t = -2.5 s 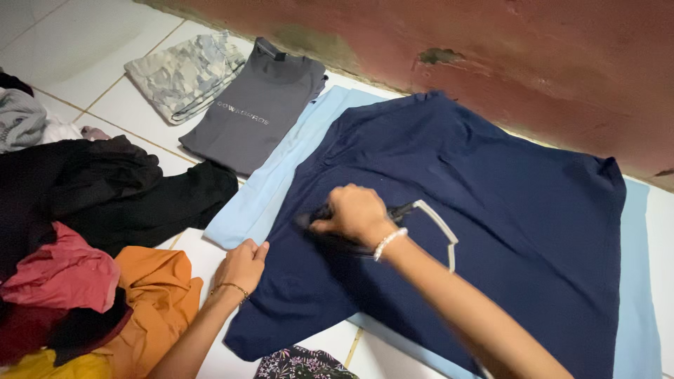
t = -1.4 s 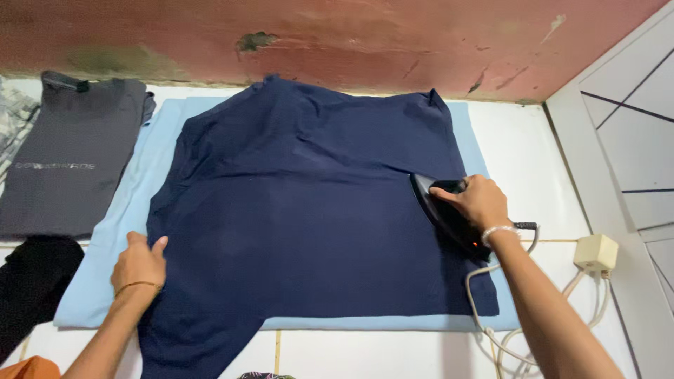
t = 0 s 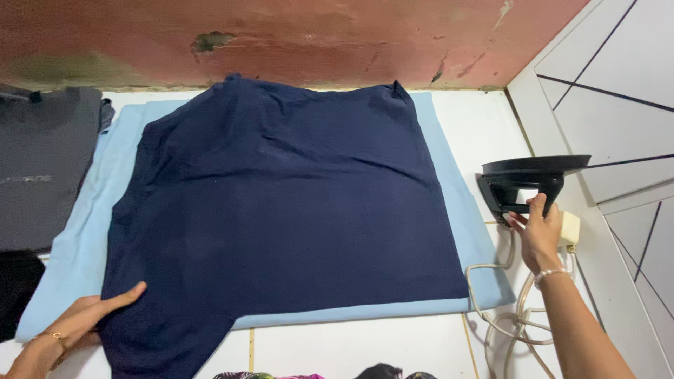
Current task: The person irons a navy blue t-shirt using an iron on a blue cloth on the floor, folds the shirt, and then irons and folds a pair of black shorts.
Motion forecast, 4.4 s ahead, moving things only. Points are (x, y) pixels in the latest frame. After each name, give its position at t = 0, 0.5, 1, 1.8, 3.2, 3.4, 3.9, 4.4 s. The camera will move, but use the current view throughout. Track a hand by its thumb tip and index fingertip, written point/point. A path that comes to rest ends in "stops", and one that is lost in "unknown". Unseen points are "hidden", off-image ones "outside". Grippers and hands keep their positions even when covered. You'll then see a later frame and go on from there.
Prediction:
navy blue t-shirt: (284, 211) (282, 208) (286, 206) (297, 167) (291, 202) (301, 206) (302, 207) (310, 207)
black clothes iron: (529, 183) (507, 190) stops
left hand: (138, 287)/(117, 317) (144, 303)/(136, 313) (113, 279)/(107, 285) (122, 221)/(118, 218) (140, 232)/(120, 241) (139, 227)/(126, 235) (149, 229)/(163, 240) (165, 247)/(157, 251)
right hand: (542, 195)/(533, 202) (425, 263)/(458, 265) (468, 233)/(478, 208) (443, 183)/(444, 200) (402, 200)/(410, 195) (283, 227)/(289, 230) (261, 231)/(261, 234) (277, 199)/(288, 218)

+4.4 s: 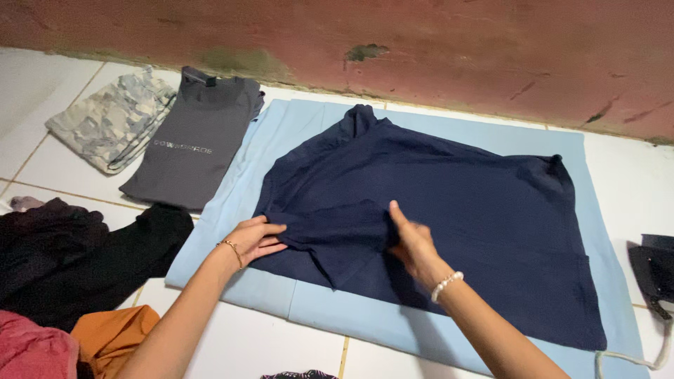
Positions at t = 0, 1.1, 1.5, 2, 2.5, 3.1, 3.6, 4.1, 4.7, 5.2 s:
black clothes iron: (655, 272) (655, 272) (655, 272) outside (623, 256) (463, 281) (574, 287) (415, 263) (361, 226) (355, 241)
left hand: (284, 227)/(277, 229) (316, 227)/(301, 221) (324, 264)/(324, 202) (264, 258)/(269, 237) (291, 248)/(295, 218) (298, 255)/(308, 221) (301, 255)/(298, 217) (274, 222)/(261, 215) (258, 229)/(258, 223) (250, 224)/(241, 219)
right hand: (393, 209)/(393, 229) (357, 241)/(376, 201) (375, 285)/(399, 221) outside (609, 235)/(638, 245) (435, 270)/(470, 268) (545, 271)/(585, 283) (396, 260)/(427, 257) (333, 224)/(357, 210) (323, 245)/(353, 231)

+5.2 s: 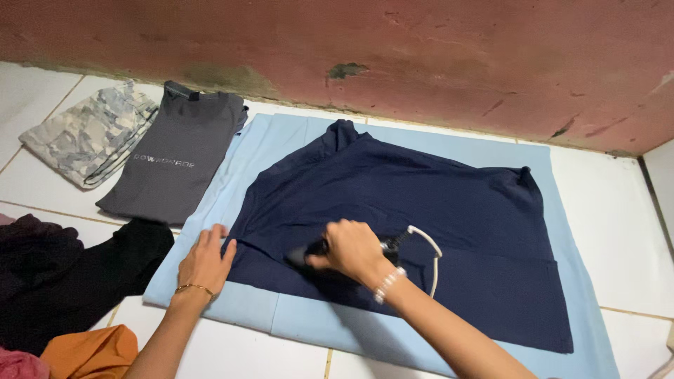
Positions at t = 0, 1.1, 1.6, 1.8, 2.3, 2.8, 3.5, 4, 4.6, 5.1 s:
navy blue t-shirt: (398, 226) (398, 226) (398, 226) (407, 234) (394, 239) (392, 239) (391, 237) (389, 235) (389, 232) (382, 210)
black clothes iron: (339, 256) (645, 252) (647, 234) (641, 237) (611, 239) stops
left hand: (233, 240)/(224, 235) (226, 208)/(215, 209) (287, 153)/(272, 155) (309, 132)/(299, 141) (309, 132)/(297, 134) (311, 123)/(314, 118) (305, 140)/(296, 142) (283, 100)/(293, 97) (256, 60)/(265, 60) (305, 95)/(311, 93)
right hand: (307, 261)/(336, 246) (669, 234)/(664, 261) (663, 249)/(641, 252) (642, 257)/(640, 266) (507, 177)/(527, 177) (543, 170)/(534, 176) (522, 172)/(528, 175) (531, 176)/(530, 172) (542, 181)/(539, 180) (332, 123)/(328, 93)

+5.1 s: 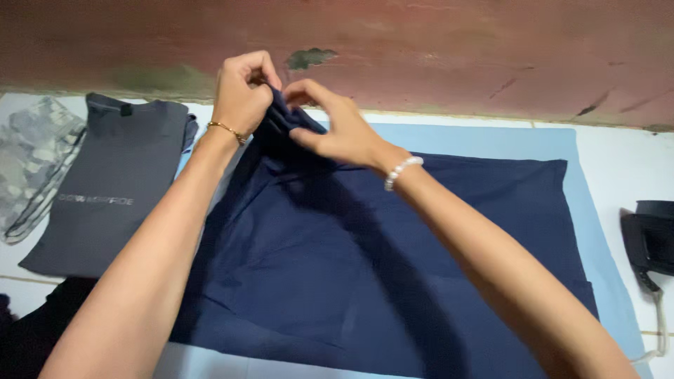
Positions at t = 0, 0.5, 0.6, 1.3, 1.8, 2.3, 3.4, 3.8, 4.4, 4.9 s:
navy blue t-shirt: (379, 261) (372, 260) (370, 259) (378, 247) (386, 255) (401, 286) (388, 286) (387, 290) stops
left hand: (264, 90)/(271, 88) (260, 58)/(269, 58) (263, 48)/(271, 48) (281, 57)/(272, 47) (248, 59)/(260, 54) (228, 201)/(245, 207) (224, 191)/(235, 196) (215, 198)/(212, 196) (202, 203)/(214, 192) (207, 191)/(197, 185)
right hand: (302, 129)/(289, 89) (307, 146)/(290, 135) (319, 101)/(308, 98) (379, 69)/(380, 44) (542, 187)/(534, 169) (549, 202)/(540, 192) (609, 290)/(607, 274) (584, 251)/(595, 254) (571, 245)/(576, 232) (599, 240)/(608, 246)

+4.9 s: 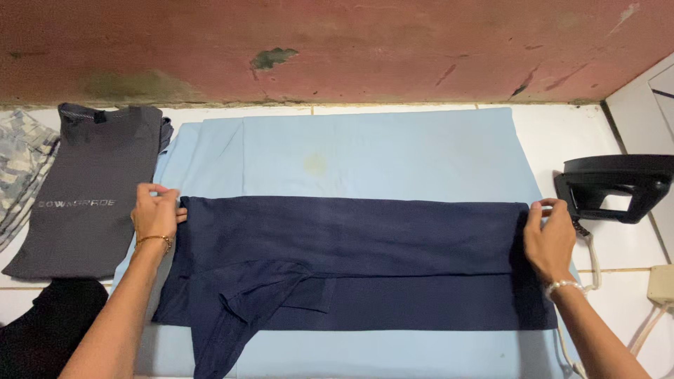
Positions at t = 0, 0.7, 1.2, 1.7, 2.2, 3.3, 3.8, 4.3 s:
navy blue t-shirt: (353, 265) (356, 268) (367, 272) stops
black clothes iron: (614, 186) (614, 186) (614, 186) (626, 176) (555, 205) (526, 244) (356, 251) (294, 250)
left hand: (175, 193)/(166, 189) (251, 282)/(278, 255) (318, 296)/(325, 266) (291, 251)/(280, 210) (291, 252)/(278, 202) (288, 269)/(264, 207) (200, 240)/(180, 247) (206, 249)/(200, 259)
right hand: (535, 201)/(543, 206) (521, 236)/(533, 239) (457, 250)/(462, 217) (593, 201)/(621, 211) (537, 180)/(571, 200) (504, 212)/(546, 238) (324, 244)/(366, 229) (268, 250)/(306, 227)

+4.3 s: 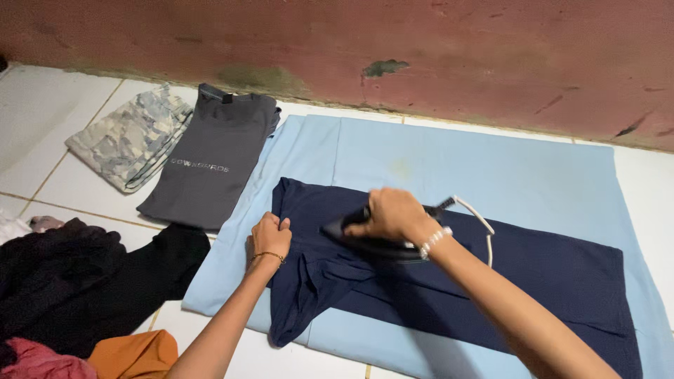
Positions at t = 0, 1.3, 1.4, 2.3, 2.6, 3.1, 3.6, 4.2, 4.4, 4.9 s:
navy blue t-shirt: (442, 274) (442, 274) (442, 274) (441, 276) (443, 278) (449, 284) (440, 281) (430, 273) (418, 266) (412, 270)
black clothes iron: (377, 235) (602, 176) (598, 181) (602, 202) stops
left hand: (287, 221)/(279, 229) (342, 259)/(310, 247) (340, 268)/(310, 242) (352, 311)/(360, 286) (364, 319)/(363, 306) (297, 212)/(303, 231) (304, 221)/(295, 225) (294, 206)/(261, 202) (287, 208)/(272, 203) (291, 203)/(275, 181)
right hand: (351, 231)/(385, 219) (646, 184)/(612, 189) (633, 196)/(603, 193) (608, 247)/(651, 249) (444, 292)/(456, 257) (379, 243)/(380, 241) (399, 245)/(412, 247) (321, 306)/(332, 248) (315, 291)/(323, 244) (319, 296)/(319, 246)

